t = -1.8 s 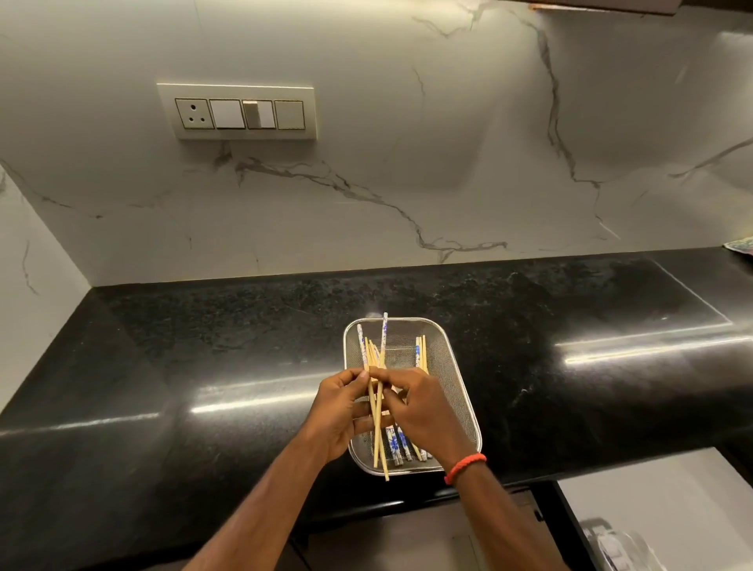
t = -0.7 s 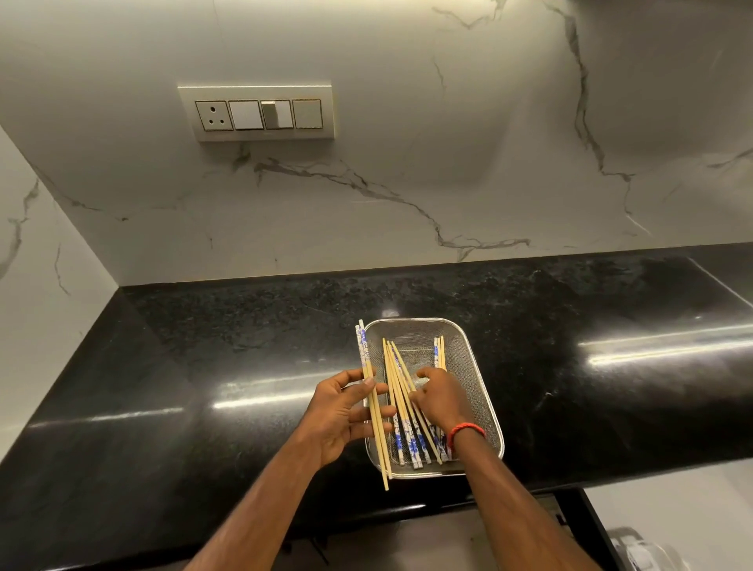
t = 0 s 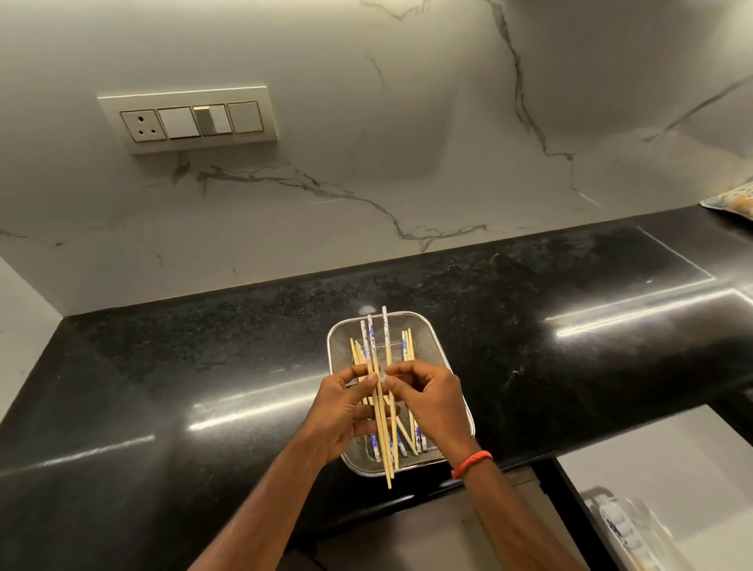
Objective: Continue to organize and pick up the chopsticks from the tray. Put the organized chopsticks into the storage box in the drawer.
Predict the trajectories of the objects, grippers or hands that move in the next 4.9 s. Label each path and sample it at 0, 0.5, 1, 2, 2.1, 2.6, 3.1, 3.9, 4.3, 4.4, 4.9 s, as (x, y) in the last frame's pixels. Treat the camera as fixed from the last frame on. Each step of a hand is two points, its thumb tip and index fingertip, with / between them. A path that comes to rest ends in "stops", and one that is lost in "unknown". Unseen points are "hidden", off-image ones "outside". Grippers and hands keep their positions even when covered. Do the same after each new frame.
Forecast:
bunch of wooden chopsticks with blue-white tops: (380, 398) (400, 401) (452, 443) (545, 515) (558, 521) (617, 555) outside outside (660, 566) (655, 565) outside
left hand: (379, 377)/(380, 374) (406, 384)/(401, 375) (457, 428)/(457, 418) (558, 493)/(558, 488) (574, 509)/(572, 503) outside/(624, 563) outside (641, 568)/(633, 568) (613, 558)/(611, 564) (609, 559)/(608, 565) (605, 561)/(601, 566)
right hand: (385, 380)/(386, 370) (398, 390)/(410, 375) (464, 363)/(469, 344) (548, 448)/(541, 441) (565, 451)/(557, 447) (617, 530)/(609, 512) outside/(657, 558) outside outside outside outside

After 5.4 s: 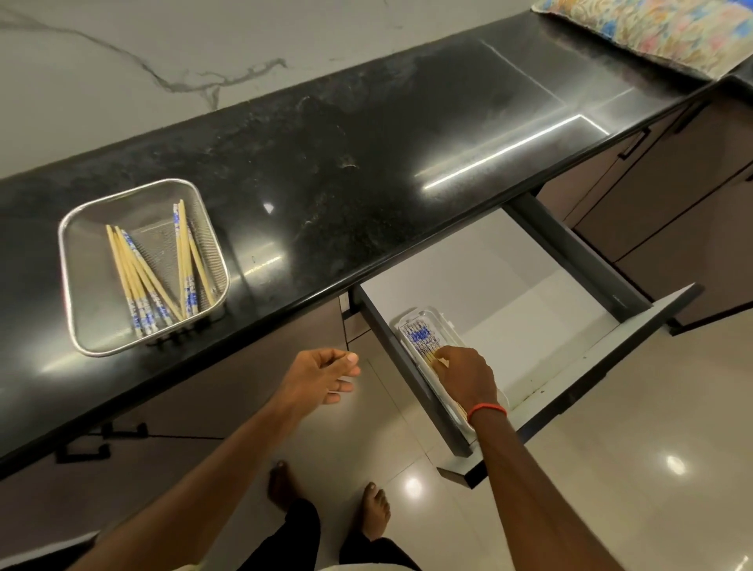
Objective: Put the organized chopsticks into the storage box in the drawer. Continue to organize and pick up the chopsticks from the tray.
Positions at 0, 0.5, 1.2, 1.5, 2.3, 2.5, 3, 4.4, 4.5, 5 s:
bunch of wooden chopsticks with blue-white tops: hidden hidden hidden hidden (86, 287) (76, 293) (68, 302) (81, 288) (84, 285) (124, 279)
left hand: (352, 354)/(357, 359) (295, 332)/(304, 338) (122, 278)/(145, 283) (80, 269)/(103, 273) (80, 265)/(98, 270) (69, 267)/(87, 271) (56, 276)/(81, 275) (68, 270)/(89, 267) (73, 267)/(95, 263) (116, 265)/(134, 263)
right hand: (434, 358)/(437, 356) (363, 326)/(366, 325) (155, 265)/(167, 255) (175, 265)/(177, 262) (125, 256)/(141, 248) (157, 250)/(163, 246) (130, 242)/(114, 239) (119, 231)/(98, 216) (104, 237)/(79, 223) (108, 248)/(117, 225)

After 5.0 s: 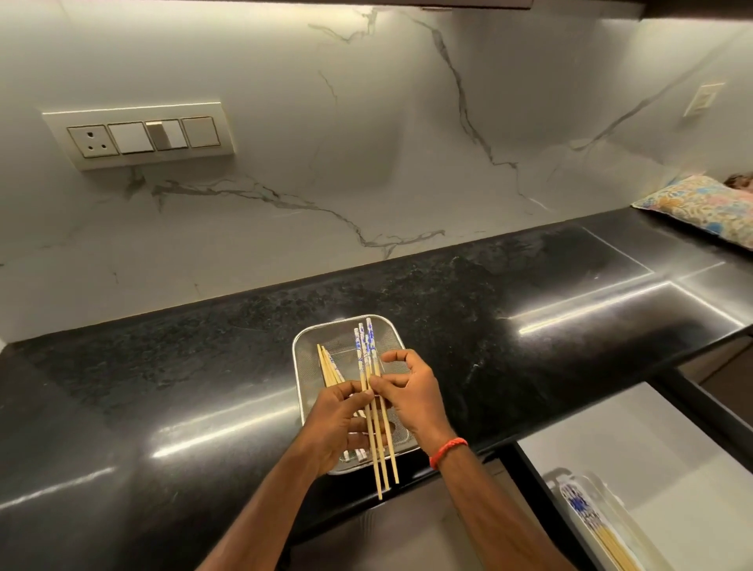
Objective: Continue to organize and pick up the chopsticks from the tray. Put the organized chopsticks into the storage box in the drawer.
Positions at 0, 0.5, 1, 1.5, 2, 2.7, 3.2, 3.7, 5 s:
bunch of wooden chopsticks with blue-white tops: (375, 406) (413, 425) (494, 469) (552, 520) (587, 542) (607, 537) (631, 523) (610, 543) (614, 549)
left hand: (370, 392)/(379, 392) (417, 412)/(424, 406) (502, 459)/(506, 452) (567, 512)/(567, 507) (599, 534)/(601, 529) outside (614, 558)/(601, 558) (585, 556)/(585, 560) (579, 552)/(580, 558)
right hand: (372, 379)/(381, 361) (412, 399)/(416, 380) (494, 439)/(489, 423) (558, 481)/(546, 469) (588, 510)/(577, 497) (603, 528)/(599, 519) (633, 535)/(632, 527) (631, 555)/(623, 551) outside/(633, 560)

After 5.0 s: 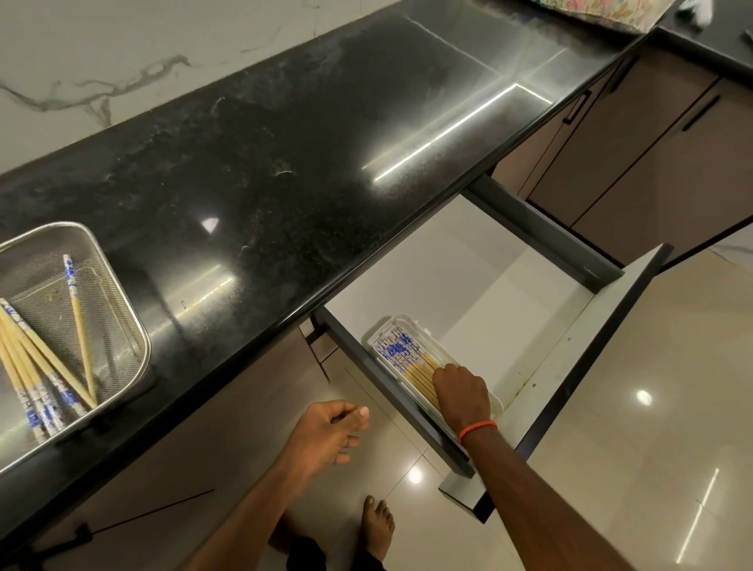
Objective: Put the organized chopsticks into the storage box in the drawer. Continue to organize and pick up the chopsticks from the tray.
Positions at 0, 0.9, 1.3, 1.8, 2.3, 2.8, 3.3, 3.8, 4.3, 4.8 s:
left hand: (364, 409)/(368, 412) (346, 400)/(351, 407) (311, 393)/(315, 403) (147, 380)/(165, 378) outside outside outside outside outside outside
right hand: (437, 388)/(439, 377) (426, 394)/(434, 388) (382, 380)/(396, 373) (246, 349)/(265, 339) (7, 366)/(46, 347) (48, 353)/(62, 339) outside (23, 365)/(33, 346) outside outside

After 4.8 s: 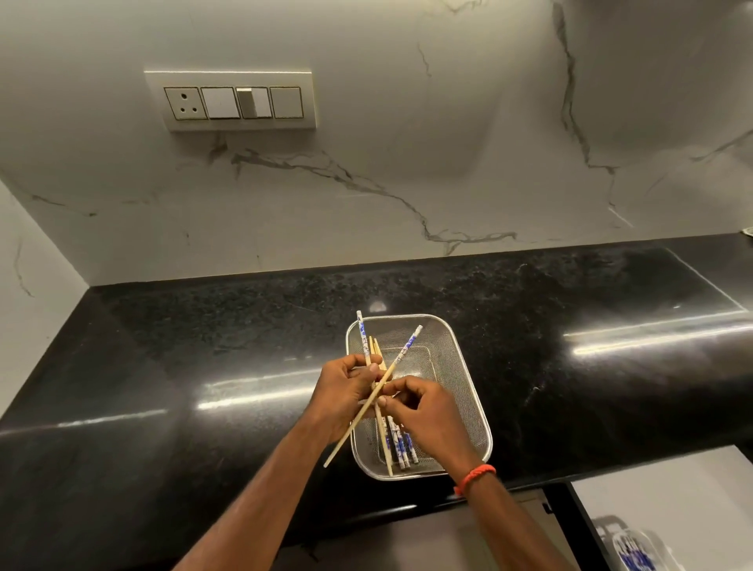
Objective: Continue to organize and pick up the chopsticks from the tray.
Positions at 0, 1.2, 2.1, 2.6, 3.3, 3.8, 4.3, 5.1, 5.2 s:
bunch of wooden chopsticks with blue-white tops: (375, 393) (352, 402) (367, 408) (356, 414) (364, 416) (368, 419) (396, 418) (531, 453) (557, 469)
single wooden chopstick with blue-white top: hidden hidden hidden hidden (412, 394) (411, 388) (390, 394) stops
left hand: (377, 368)/(380, 364) (354, 380)/(354, 372) (372, 380)/(377, 378) (364, 388)/(365, 379) (374, 389)/(375, 381) (378, 395)/(379, 387) (407, 392)/(405, 382) (544, 439)/(540, 424) (565, 450)/(561, 436)
right hand: (378, 400)/(382, 394) (396, 413)/(398, 392) (370, 368)/(353, 356) (386, 416)/(393, 389) (406, 381)/(402, 370) (408, 392)/(407, 374) (424, 401)/(422, 395) (550, 492)/(540, 474) (569, 500)/(557, 489)

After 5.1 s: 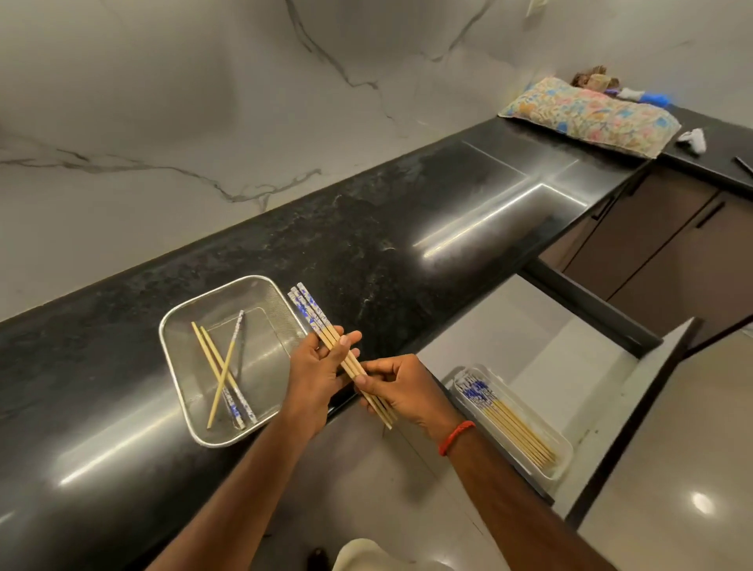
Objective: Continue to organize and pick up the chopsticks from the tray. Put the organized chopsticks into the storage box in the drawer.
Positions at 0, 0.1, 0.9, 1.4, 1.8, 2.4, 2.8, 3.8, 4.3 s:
bunch of wooden chopsticks with blue-white tops: (342, 356) (365, 358) (459, 394) (505, 394) (511, 413) (505, 418) (504, 417) hidden hidden
left hand: (349, 340)/(346, 329) (367, 340)/(365, 330) (460, 373)/(466, 372) (486, 385)/(488, 389) (474, 400)/(477, 406) (466, 411)/(467, 418) (465, 414)/(467, 421) (302, 358)/(309, 360) (171, 360)/(184, 362)
right hand: (360, 378)/(355, 368) (375, 377)/(370, 373) (458, 398)/(454, 398) (505, 404)/(503, 400) (507, 424)/(513, 429) (505, 428)/(502, 431) (507, 427)/(500, 425) (338, 344)/(337, 343) (208, 375)/(211, 355)

